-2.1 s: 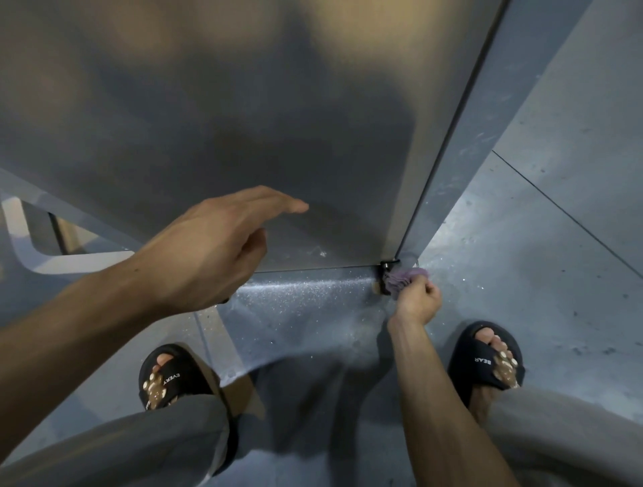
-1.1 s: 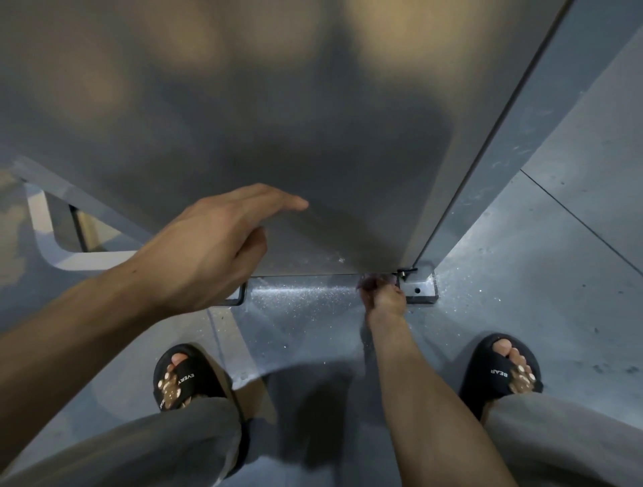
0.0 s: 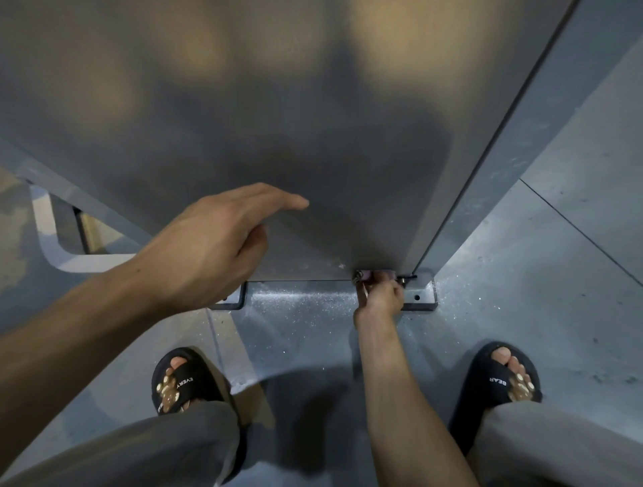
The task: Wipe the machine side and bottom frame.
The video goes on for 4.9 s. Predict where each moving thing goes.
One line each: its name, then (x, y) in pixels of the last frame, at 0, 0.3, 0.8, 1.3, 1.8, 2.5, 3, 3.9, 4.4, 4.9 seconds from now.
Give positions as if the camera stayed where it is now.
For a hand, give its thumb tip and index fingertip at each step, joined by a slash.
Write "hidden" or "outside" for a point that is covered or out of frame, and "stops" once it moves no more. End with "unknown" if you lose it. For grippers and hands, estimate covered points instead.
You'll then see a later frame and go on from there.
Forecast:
small purple cleaning cloth: (372, 275) (369, 264) (371, 274) (367, 249) (347, 271) (342, 241) (337, 278) (333, 268) (363, 285) (367, 282)
left hand: (256, 224)/(304, 199) (260, 219)/(309, 195) (254, 222)/(303, 195) (254, 221)/(307, 193) (249, 221)/(300, 194) (243, 221)/(296, 193) (238, 227)/(289, 199) (230, 228)/(281, 200) (227, 222)/(277, 198) (245, 218)/(297, 194)
right hand: (369, 276)/(380, 272) (376, 261)/(383, 254) (368, 277)/(380, 276) (367, 252)/(379, 247) (343, 276)/(355, 274) (339, 243)/(354, 246) (330, 279)/(337, 274) (328, 272)/(342, 272) (357, 284)/(365, 281) (366, 282)/(374, 280)

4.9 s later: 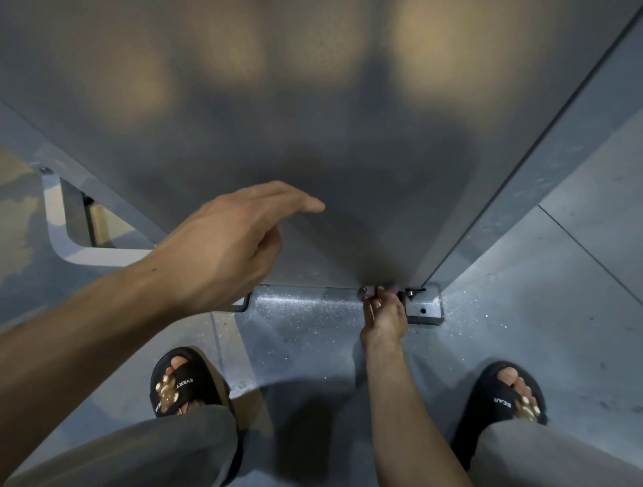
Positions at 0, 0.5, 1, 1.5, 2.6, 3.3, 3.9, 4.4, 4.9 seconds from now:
small purple cleaning cloth: (376, 292) (374, 294) (316, 289) (318, 259) (266, 253) (292, 287) (296, 288) (234, 287) (230, 285)
left hand: (268, 222)/(321, 201) (236, 230)/(292, 204) (176, 237)/(234, 207) (86, 218)/(141, 170) (124, 308)/(164, 276) (212, 303)/(220, 266) (194, 296)/(192, 263) (180, 301)/(181, 270) (178, 301)/(180, 272)
right hand: (375, 292)/(383, 291) (360, 296)/(374, 294) (313, 293)/(315, 286) (318, 270)/(320, 258) (301, 257)/(270, 247) (309, 298)/(294, 291) (303, 297)/(302, 291) (232, 295)/(236, 289) (236, 292)/(231, 291)

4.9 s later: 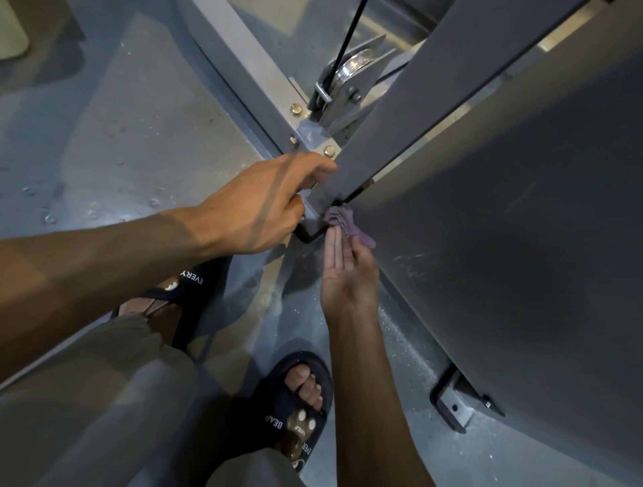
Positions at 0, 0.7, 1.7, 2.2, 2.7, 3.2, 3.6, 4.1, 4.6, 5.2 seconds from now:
small purple cleaning cloth: (347, 224) (358, 222) (365, 244) (371, 250) (413, 241) (438, 255) (379, 271) (412, 269) (482, 212) (354, 240)
left hand: (298, 193)/(333, 162) (302, 196)/(337, 170) (304, 197)/(340, 171) (305, 208)/(358, 173) (311, 209)/(363, 173) (309, 210)/(362, 174) (303, 207)/(355, 171) (304, 209)/(358, 171) (310, 212)/(360, 192) (310, 251)/(324, 226)
right hand: (346, 238)/(339, 230) (358, 236)/(352, 227) (366, 259)/(362, 246) (370, 264)/(367, 251) (411, 260)/(413, 255) (439, 275)/(447, 276) (377, 281)/(374, 270) (412, 281)/(416, 283) (491, 241)/(492, 231) (358, 248)/(361, 254)

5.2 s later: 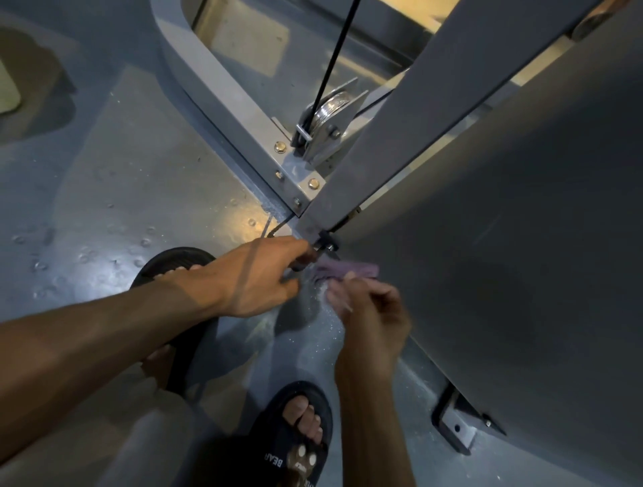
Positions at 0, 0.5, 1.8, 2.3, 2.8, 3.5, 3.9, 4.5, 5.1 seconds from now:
small purple cleaning cloth: (344, 270) (297, 266) hidden (311, 250) (285, 219) (308, 230) (306, 227) (320, 217) (349, 193)
left hand: (302, 283)/(314, 258) (296, 289)/(287, 280) (298, 242)/(301, 245) (311, 250)/(301, 246) (284, 226)/(278, 229) (293, 230)/(300, 229) (302, 228)/(298, 224) (313, 213)/(306, 203) (343, 182)/(328, 186)
right hand: (348, 278)/(351, 284) (302, 274)/(295, 272) (280, 297)/(271, 296) (286, 309)/(279, 309) (290, 305)/(283, 303) (291, 308)/(282, 306) (299, 303)/(294, 299) (299, 294)/(293, 290) (343, 280)/(332, 276)

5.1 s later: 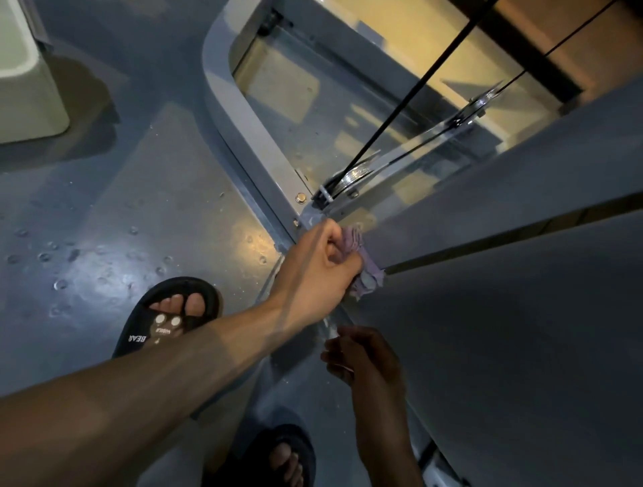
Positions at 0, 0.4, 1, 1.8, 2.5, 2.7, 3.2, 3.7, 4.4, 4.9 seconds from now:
small purple cleaning cloth: (362, 264) (357, 268) (285, 272) (321, 274) (352, 266) (365, 263) (505, 210) (437, 205) (561, 197) outside
left hand: (357, 253)/(344, 256) (357, 258)/(346, 262) (285, 267)/(279, 273) (317, 268)/(311, 275) (349, 259)/(339, 261) (366, 260)/(356, 256) (493, 190)/(508, 175) (450, 234)/(426, 220) (546, 184)/(583, 194) outside
right hand: (345, 340)/(336, 335) (331, 347)/(320, 339) (323, 349)/(310, 341) (333, 341)/(323, 334) (348, 370)/(342, 358) (411, 384)/(399, 374) unknown

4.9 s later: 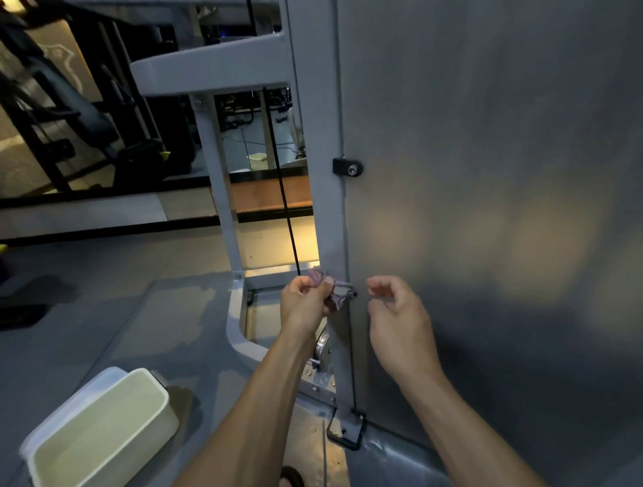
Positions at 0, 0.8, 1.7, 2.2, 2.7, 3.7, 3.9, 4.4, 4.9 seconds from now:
small purple cleaning cloth: (334, 288) (331, 274) (327, 250) (332, 226) (331, 216) (325, 184) (326, 209) (309, 165) (332, 142)
left hand: (330, 282)/(324, 284) (328, 268)/(323, 270) (324, 244)/(321, 249) (324, 218)/(321, 225) (323, 203)/(320, 212) (315, 166)/(315, 180) (317, 190)/(317, 204) (305, 166)/(303, 158) (328, 161)/(333, 144)
right hand: (379, 303)/(366, 280) (376, 294)/(365, 270) (375, 284)/(369, 254) (366, 282)/(362, 246) (369, 277)/(367, 242) (367, 277)/(363, 246) (361, 276)/(359, 244) (354, 257)/(356, 232) (370, 263)/(365, 230)

